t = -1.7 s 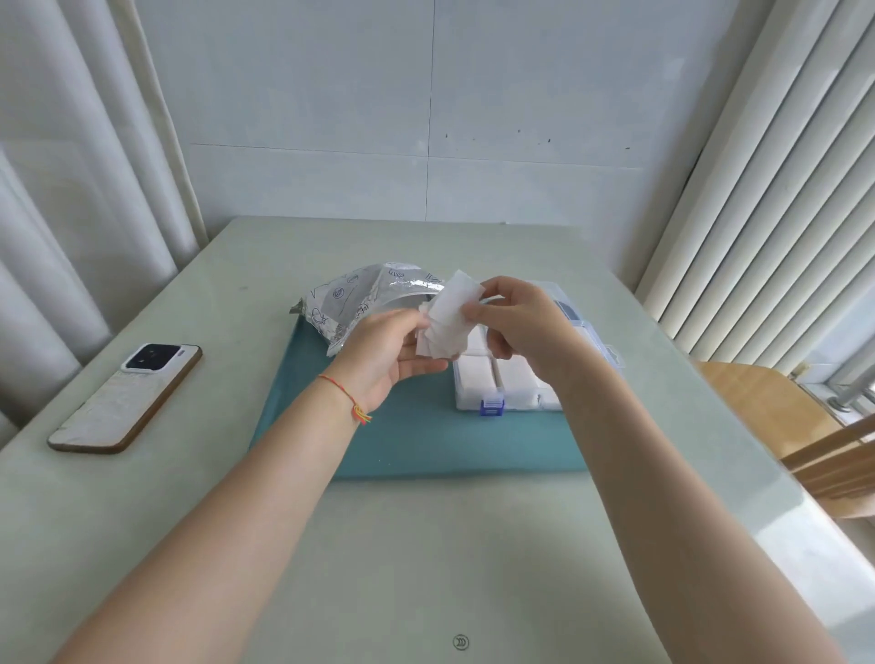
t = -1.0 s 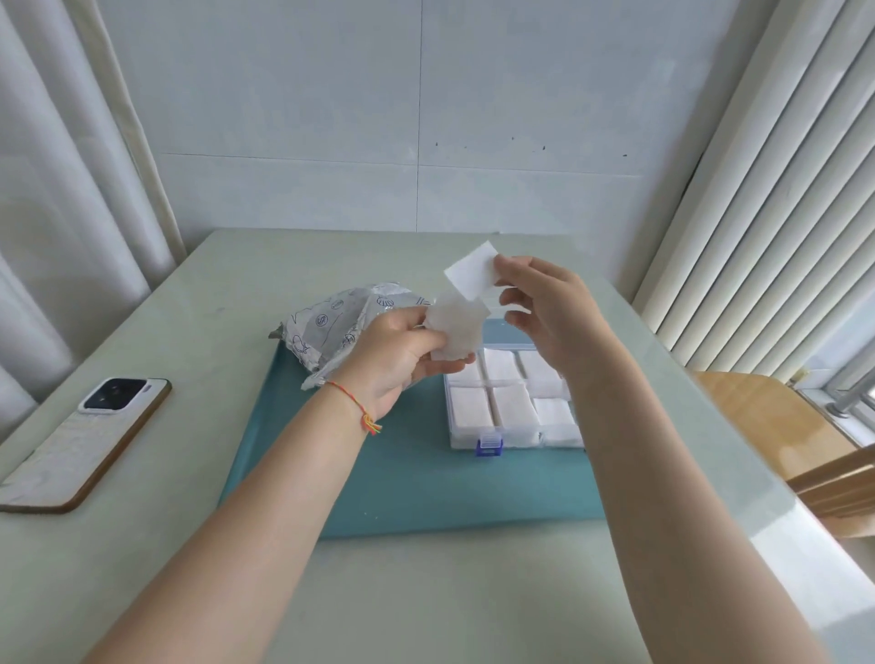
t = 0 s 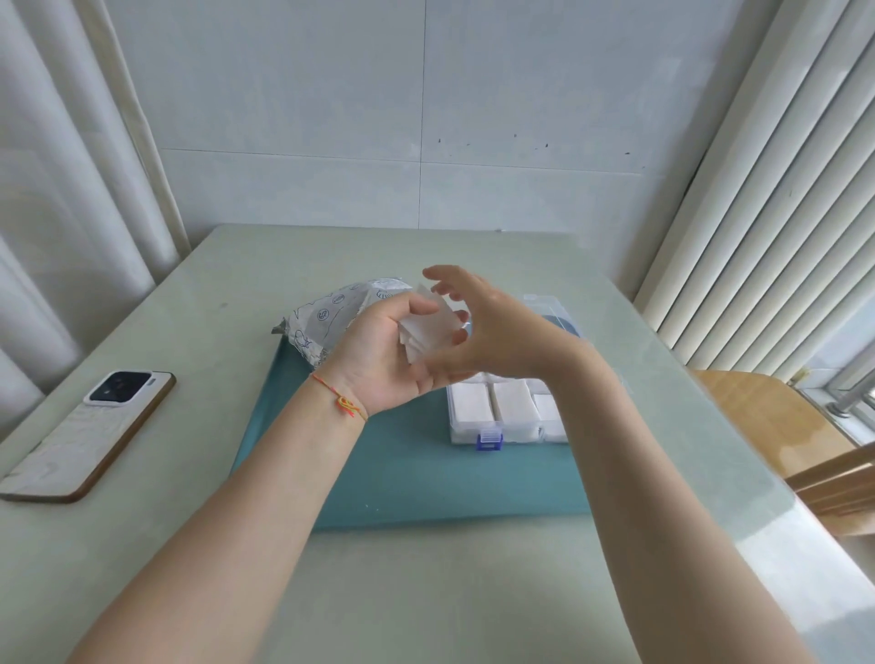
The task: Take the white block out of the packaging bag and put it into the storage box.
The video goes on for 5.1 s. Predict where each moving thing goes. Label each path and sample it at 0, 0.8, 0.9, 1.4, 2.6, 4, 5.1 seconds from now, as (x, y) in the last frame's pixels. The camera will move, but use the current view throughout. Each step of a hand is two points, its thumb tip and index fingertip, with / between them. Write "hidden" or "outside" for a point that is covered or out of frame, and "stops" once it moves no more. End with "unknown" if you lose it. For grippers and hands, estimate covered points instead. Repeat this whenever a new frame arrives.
stack of white pads: (432, 326) (424, 330) (425, 335) (434, 351) (439, 339) (425, 343) (485, 357)
left hand: (443, 312)/(465, 304) (447, 305)/(461, 301) (449, 305)/(468, 311) (473, 355)/(471, 339) (474, 336)/(480, 325) (429, 268)/(477, 305) (513, 307)/(527, 341)
right hand: (417, 362)/(424, 278) (413, 363)/(413, 294) (415, 370)/(406, 280) (428, 310)/(419, 291) (504, 250)/(497, 254) (413, 379)/(411, 307) (497, 300)/(486, 302)

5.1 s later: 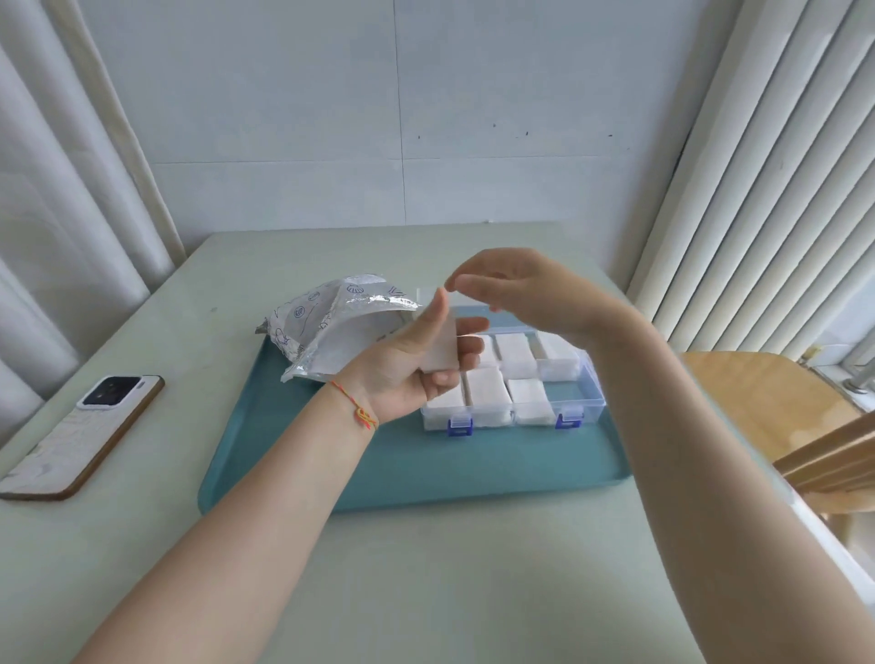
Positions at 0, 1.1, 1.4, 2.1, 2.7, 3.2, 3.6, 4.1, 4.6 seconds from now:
stack of white pads: (440, 342) (534, 389) (533, 395) (530, 392) stops
stack of white pads: hidden hidden hidden hidden hidden (362, 346) (292, 318) (281, 355) (251, 328)
left hand: (456, 290)/(488, 326) (510, 367)/(515, 365) (511, 378)/(521, 382) (396, 318)/(405, 323) (317, 338)/(341, 317) (328, 331)/(346, 328) (296, 300)/(321, 311) (284, 338)/(301, 346) (269, 333)/(288, 332)
right hand: (453, 286)/(445, 289) (541, 366)/(542, 362) (534, 377)/(539, 367) (455, 323)/(436, 327) (359, 375)/(372, 359) (378, 352)/(389, 362) (342, 331)/(349, 349) (337, 371)/(337, 370) (381, 349)/(379, 347)

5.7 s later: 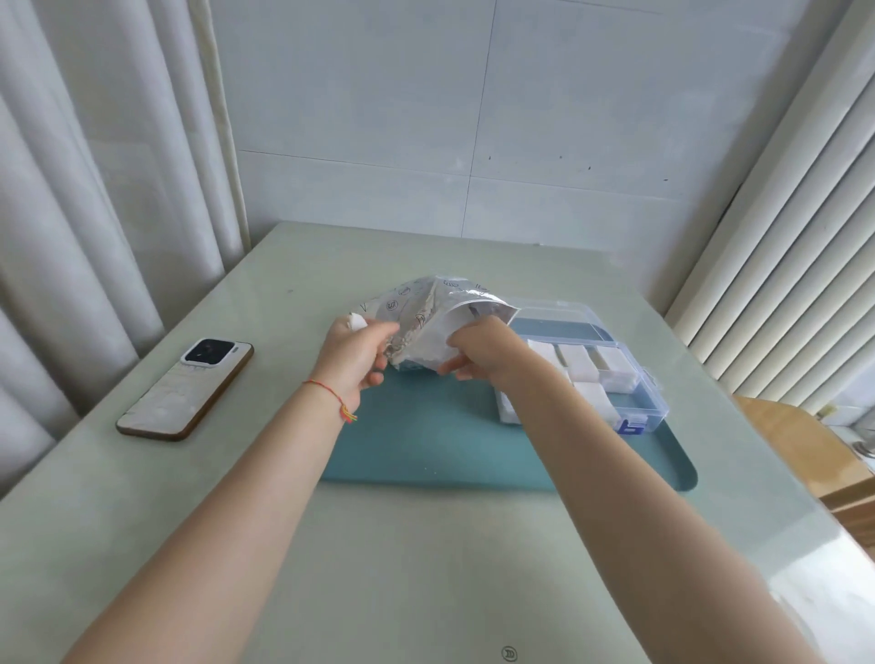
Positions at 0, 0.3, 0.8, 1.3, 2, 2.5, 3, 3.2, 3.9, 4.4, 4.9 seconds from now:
silver foil packaging bag: (431, 316) (414, 310) (418, 307) (453, 317) (453, 317) (453, 317) (453, 317) (453, 317) (453, 317) (453, 317) (420, 307)
stack of white pads: (357, 322) (380, 331) (373, 318) (451, 331) (512, 366) (536, 370) (569, 346) (607, 345) (600, 406) hidden hidden
left hand: (398, 322)/(381, 328) (420, 346)/(406, 338) (403, 324)/(398, 325) (431, 276)/(457, 312) (539, 366)/(544, 357) (572, 353)/(579, 348) (598, 392)/(604, 376) (584, 369)/(583, 348) (583, 386)/(583, 399) (457, 331)/(457, 307) (412, 344)/(422, 330)
right hand: (457, 345)/(455, 343) (452, 322)/(445, 320) (454, 320)/(467, 321) (484, 332)/(481, 335) (492, 395)/(497, 325) (522, 389)/(513, 310) (565, 344)/(562, 340) (612, 330)/(609, 330) (600, 388)/(608, 385) (543, 336)/(541, 348) (446, 346)/(451, 348)

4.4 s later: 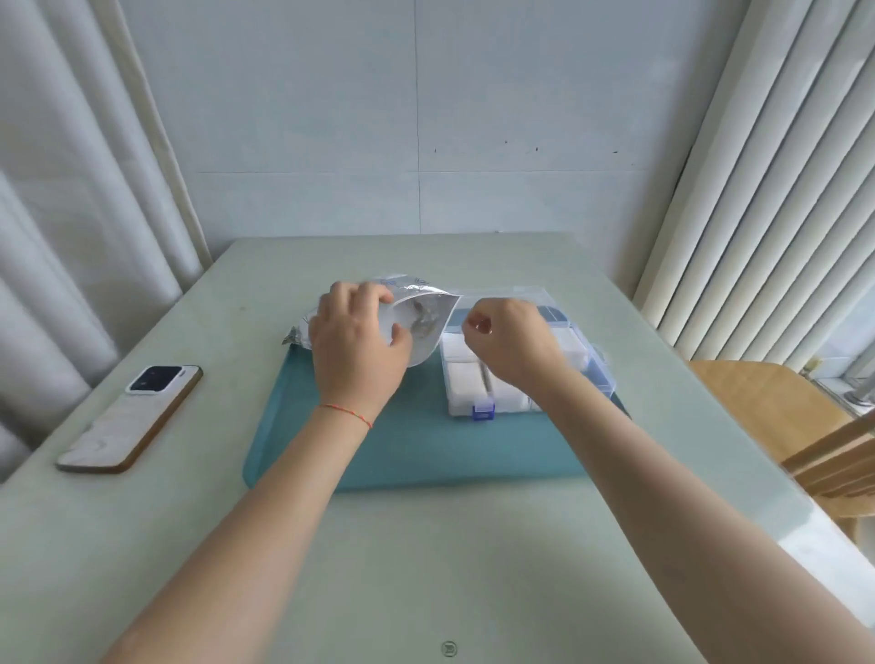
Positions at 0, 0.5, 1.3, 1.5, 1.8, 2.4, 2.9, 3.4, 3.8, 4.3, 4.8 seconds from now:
silver foil packaging bag: (403, 309) (352, 310) (361, 317) stops
stack of white pads: hidden hidden (412, 342) (427, 346) (442, 344) (450, 340) (462, 326) (469, 330) (482, 304) (481, 288) (461, 304)
left hand: (391, 330)/(389, 306) (351, 347)/(359, 332) (343, 342)/(354, 328) (355, 343)/(356, 327) (403, 353)/(408, 363) (437, 359)/(440, 343) (433, 350)/(442, 335) (454, 337)/(440, 334) (464, 306)/(453, 321) (470, 291)/(475, 294) (468, 294)/(474, 294)
right hand: (481, 324)/(482, 336) (394, 346)/(397, 346) (418, 335)/(430, 323) (438, 341)/(450, 319) (458, 348)/(472, 322) (456, 336)/(469, 311) (479, 324)/(484, 303) (481, 329)/(479, 313) (495, 306)/(485, 294) (529, 292)/(508, 287) (523, 271)/(502, 257)

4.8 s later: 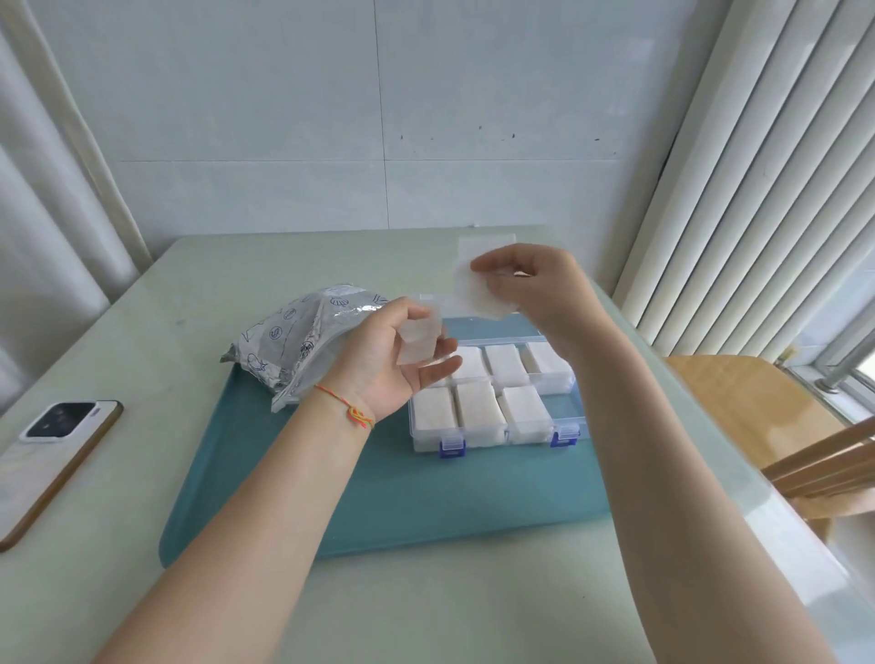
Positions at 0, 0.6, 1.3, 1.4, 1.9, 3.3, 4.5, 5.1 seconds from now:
stack of white pads: (427, 326) (434, 338) (429, 332) (431, 327) (435, 329) (417, 349) (418, 346) (422, 340)
left hand: (434, 315)/(441, 315) (444, 311)/(469, 301) (394, 274)/(459, 299) (394, 271)/(453, 293) (429, 305)/(440, 294) (440, 308)/(463, 303) (404, 262)/(453, 298) (413, 276)/(445, 293)
right hand: (499, 285)/(474, 270) (463, 294)/(449, 294) (466, 285)/(470, 285) (474, 280)/(475, 277) (479, 272)/(485, 295) (398, 411)/(393, 260) (405, 390)/(398, 245) (411, 370)/(398, 248)

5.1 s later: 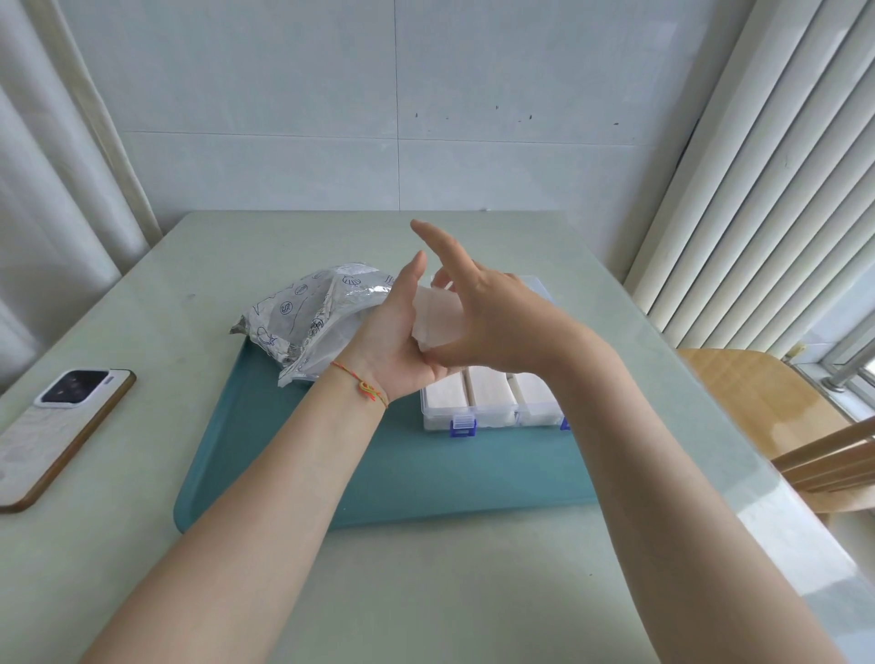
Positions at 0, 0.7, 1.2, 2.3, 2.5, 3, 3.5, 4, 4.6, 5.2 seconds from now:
stack of white pads: (437, 318) (442, 318) (459, 340) (432, 333) (436, 329) (470, 342) (522, 353) (545, 349) (543, 387) (546, 403)
left hand: (430, 253)/(461, 272) (426, 264)/(475, 280) (418, 250)/(506, 305) (409, 249)/(471, 291) (415, 251)/(482, 291) (465, 250)/(522, 294) (542, 271)/(579, 313) (566, 282)/(577, 347) (518, 371)/(529, 377) (472, 330)/(476, 338)
right hand: (426, 347)/(417, 223) (431, 343)/(416, 232) (430, 301)/(431, 279) (426, 373)/(414, 295) (425, 362)/(431, 295) (451, 376)/(453, 301) (524, 327)/(503, 304) (551, 324)/(547, 325) (540, 364)/(544, 357) (512, 331)/(509, 342)

